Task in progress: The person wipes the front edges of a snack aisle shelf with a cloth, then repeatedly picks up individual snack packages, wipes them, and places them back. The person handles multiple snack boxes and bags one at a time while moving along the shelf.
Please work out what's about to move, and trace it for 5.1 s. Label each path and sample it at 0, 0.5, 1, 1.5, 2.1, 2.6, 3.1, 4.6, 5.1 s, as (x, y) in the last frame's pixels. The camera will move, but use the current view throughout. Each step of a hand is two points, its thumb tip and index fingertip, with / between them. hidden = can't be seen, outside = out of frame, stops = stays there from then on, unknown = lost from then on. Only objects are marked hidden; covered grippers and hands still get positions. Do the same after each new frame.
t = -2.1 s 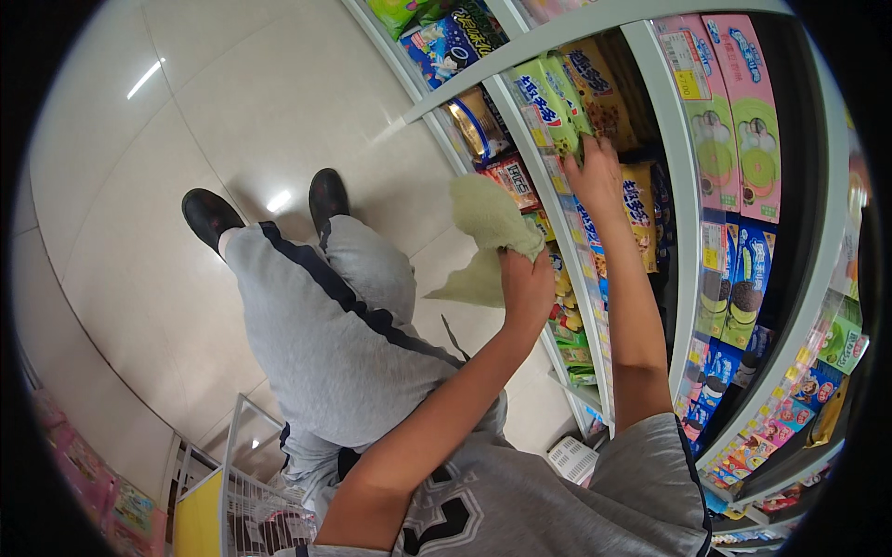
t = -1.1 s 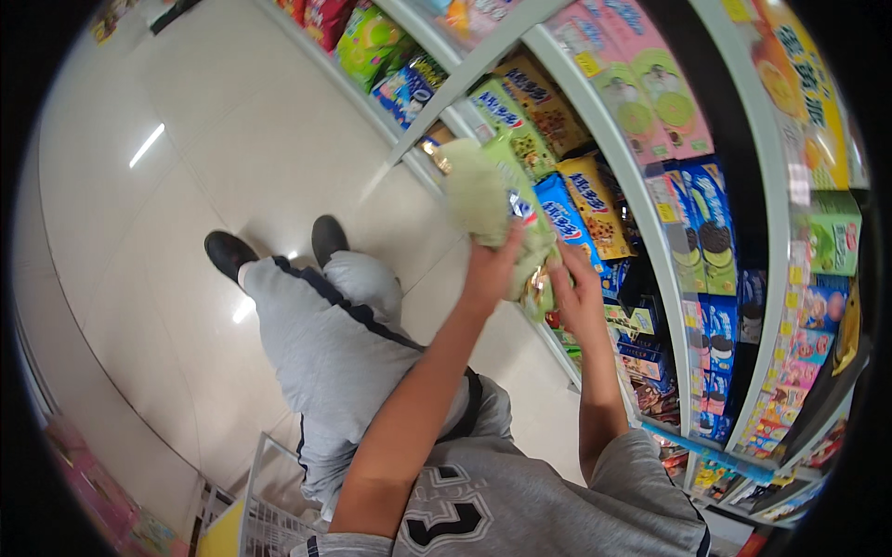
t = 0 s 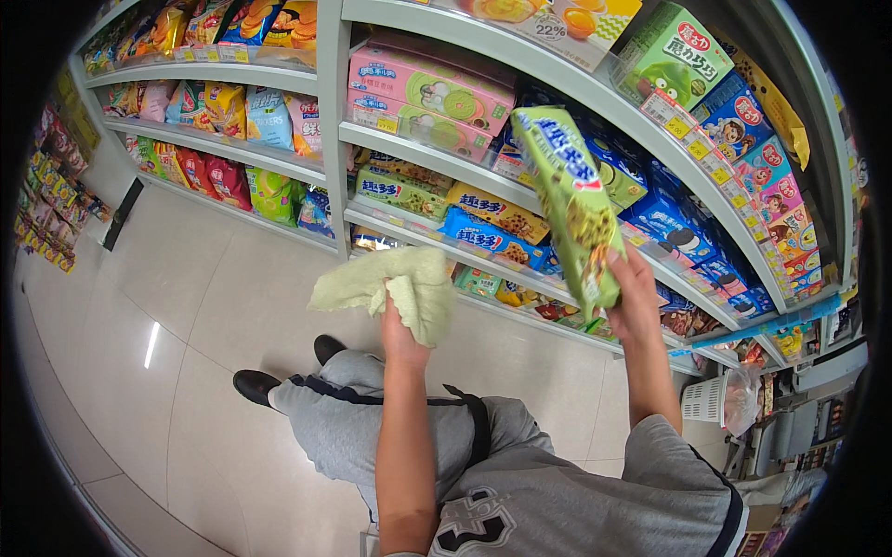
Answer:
pale green cloth: (397, 283) (418, 289) (432, 286) (460, 270) (447, 314) hidden hidden (398, 283) (391, 289)
green cookie pack: (571, 202) (611, 171) stops
left hand: (385, 283)/(403, 265) (393, 284)/(417, 269) (408, 278)/(429, 263) (494, 286)/(489, 283) (485, 332)/(484, 332) (481, 354)/(480, 354) (473, 355)/(473, 355) (428, 285)/(411, 271) (418, 291)/(402, 278)
right hand: (606, 254)/(592, 238) (640, 178)/(619, 178) (530, 215)/(526, 169) (517, 129)/(509, 97) (540, 87)/(527, 53) (389, 540)/(356, 541) (360, 544)/(359, 545) (429, 193)/(430, 173) (449, 193)/(452, 164)

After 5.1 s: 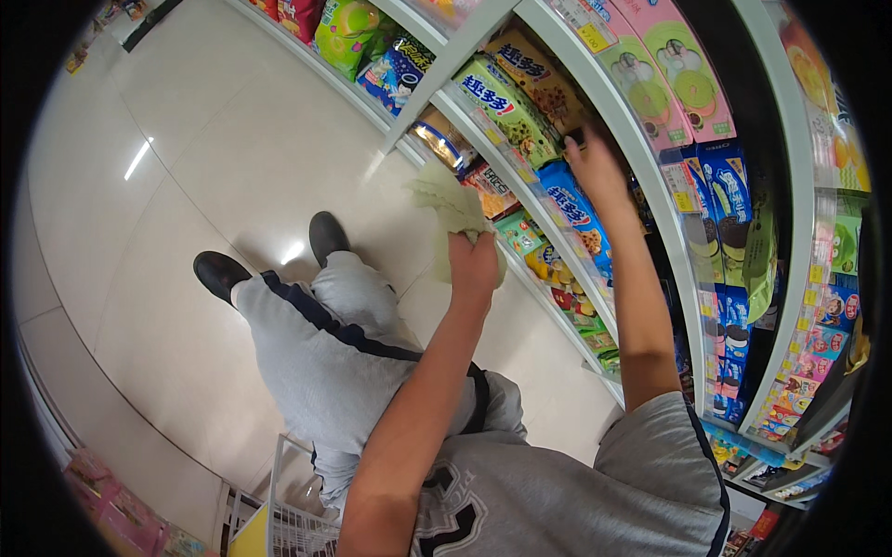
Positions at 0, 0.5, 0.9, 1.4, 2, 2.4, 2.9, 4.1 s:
pale green cloth: (454, 212) (457, 215) (457, 221) (459, 214) (455, 217) (444, 236) (463, 188) (458, 272)
green cookie pack: (507, 111) (507, 111) (507, 111) (507, 111) (507, 111) (507, 111) (517, 106) (516, 212)
left hand: (488, 231)/(471, 205) (489, 237)/(472, 211) (490, 239)/(474, 212) (492, 238)/(475, 209) (489, 239)/(472, 211) (487, 242)/(467, 220) (510, 223)/(494, 195) (503, 244)/(529, 236)
right hand: (564, 140)/(583, 114) (602, 170)/(611, 146) (603, 176)/(608, 155) (590, 200)/(614, 157) (606, 198)/(618, 172) (579, 168)/(588, 142) (551, 136)/(567, 121) (542, 273)/(538, 267)

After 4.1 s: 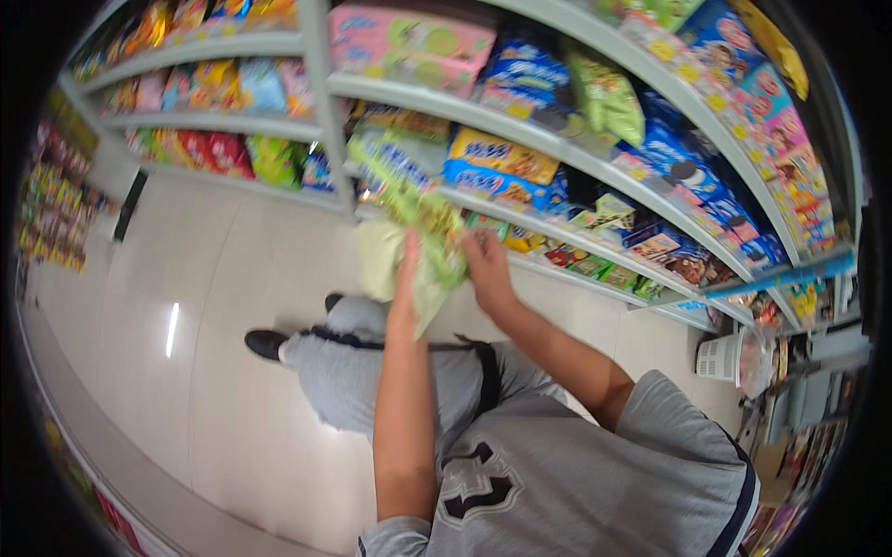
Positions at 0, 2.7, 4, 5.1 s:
pale green cloth: (393, 265) (352, 265) (385, 240) (414, 233)
green cookie pack: (415, 206) (415, 255) (389, 142) (392, 143)
left hand: (404, 229)/(433, 215) (357, 230)/(375, 219) (387, 224)/(388, 222) (405, 226)/(411, 212)
right hand: (462, 235)/(462, 234) outside (411, 153)/(406, 131) (624, 110)/(604, 105)

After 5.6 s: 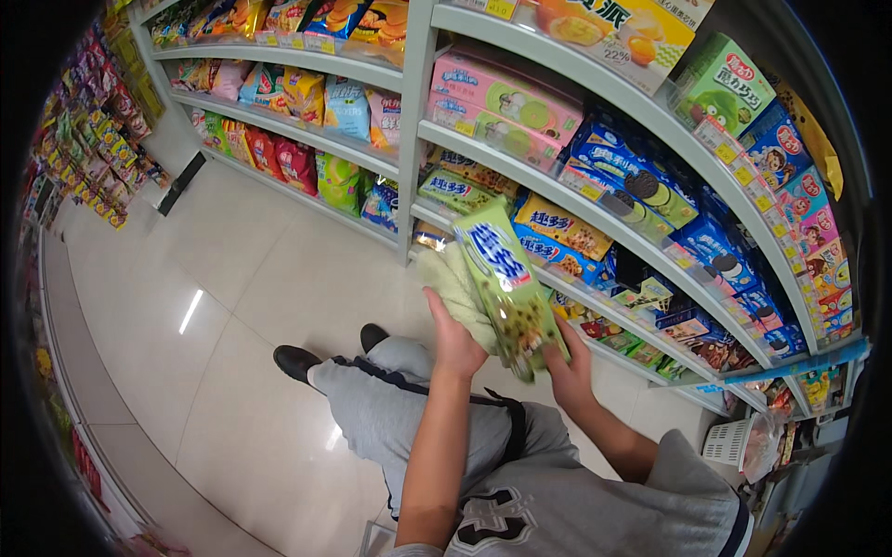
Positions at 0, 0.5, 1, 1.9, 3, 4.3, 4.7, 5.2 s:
pale green cloth: (453, 290) (427, 277) (413, 286) (432, 282) (433, 282) (475, 280) (474, 279) (441, 282)
green cookie pack: (507, 285) (483, 304) (469, 266) (471, 194) stops
yellow cookie pack: (813, 136) (813, 136) (813, 136) (813, 136) (813, 136) (813, 136) (805, 125) (562, 290)
left hand: (433, 286)/(466, 257) (428, 269)/(412, 254) (411, 285)/(408, 277) (429, 283)/(424, 280) (433, 281)/(426, 278) (456, 275)/(470, 259) (446, 268)/(470, 246) (408, 280)/(430, 250)
right hand: (546, 345)/(550, 312) (531, 333)/(521, 299) (510, 253)/(500, 242) (484, 201)/(483, 171) (482, 203)/(481, 178) (845, 189)/(802, 177) (831, 163)/(806, 154) (636, 322)/(619, 304)

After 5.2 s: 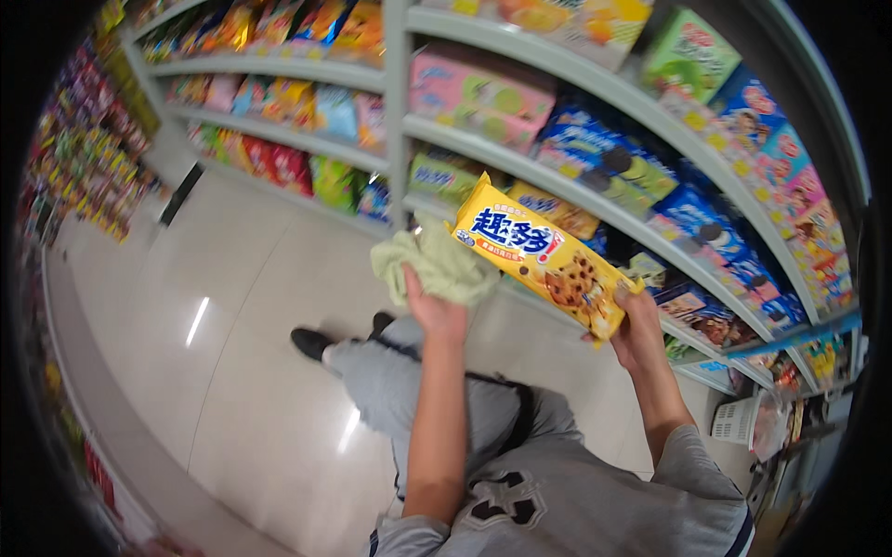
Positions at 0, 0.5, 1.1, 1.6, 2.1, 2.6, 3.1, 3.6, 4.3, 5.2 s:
pale green cloth: (432, 265) (471, 245) (417, 275) (436, 270) (469, 243) (463, 251) (468, 260) (471, 259) (482, 279) (515, 261)
yellow cookie pack: (544, 260) (420, 221) (522, 267) (449, 233) (487, 193) (488, 147) (474, 163) (470, 164) (458, 184) (458, 184)
left hand: (401, 264)/(420, 235) (494, 281)/(488, 245) (412, 264)/(421, 243) (447, 254)/(451, 244) (487, 251)/(479, 242) (487, 256)/(476, 247) (494, 260)/(485, 255) (496, 261)/(488, 257) (507, 279)/(496, 273) (535, 271)/(523, 252)
right hand: (619, 289)/(604, 274) (503, 281)/(505, 252) (596, 253)/(588, 236) (514, 246)/(506, 239) (521, 215)/(516, 210) (510, 154)/(519, 142) (506, 173)/(501, 154) (494, 177)/(494, 163) (416, 373)/(402, 355) (568, 220)/(572, 188)

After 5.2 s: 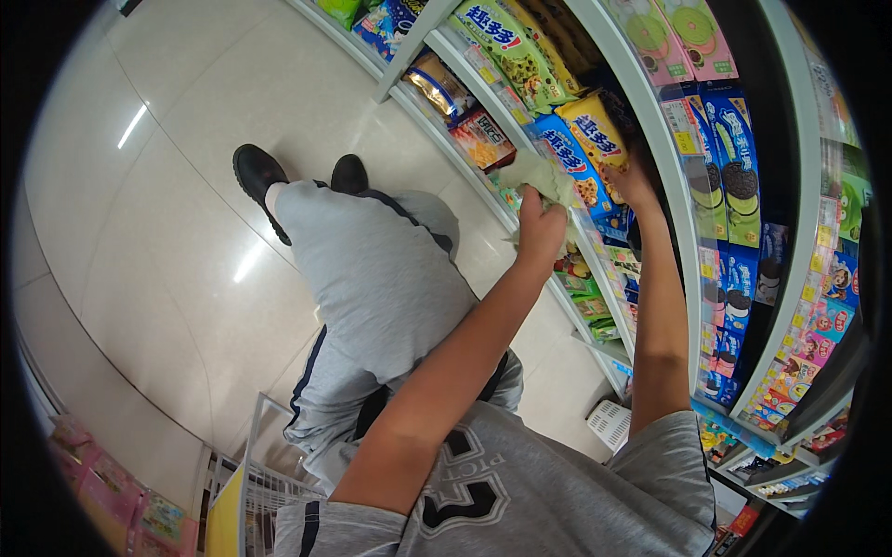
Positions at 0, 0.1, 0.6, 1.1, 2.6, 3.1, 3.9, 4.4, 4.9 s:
pale green cloth: (538, 181) (531, 184) (556, 186) (520, 195) (524, 189) (489, 191) (515, 196) (536, 210) (546, 218)
yellow cookie pack: (596, 142) (598, 142) (559, 143) (546, 256) (552, 50) (563, 63) stops
blue cookie pack: (571, 164) (571, 164) (571, 164) (571, 164) (571, 164) (568, 156) (610, 177) (580, 254) (590, 249)
left hand: (557, 209)/(553, 177) (558, 213)/(554, 179) (589, 240)/(573, 179) (525, 164)/(514, 150) (507, 161)/(514, 158) (509, 209)/(494, 167) (529, 221)/(519, 176) (555, 213)/(543, 198) (509, 160)/(554, 179)
right hand: (604, 167)/(627, 140) (607, 167)/(625, 143) (568, 216)/(582, 182) (571, 274)/(558, 254) (576, 89)/(562, 99) (589, 201)/(600, 182) (601, 229)/(623, 213) (552, 297)/(580, 277) (560, 315)/(600, 304)

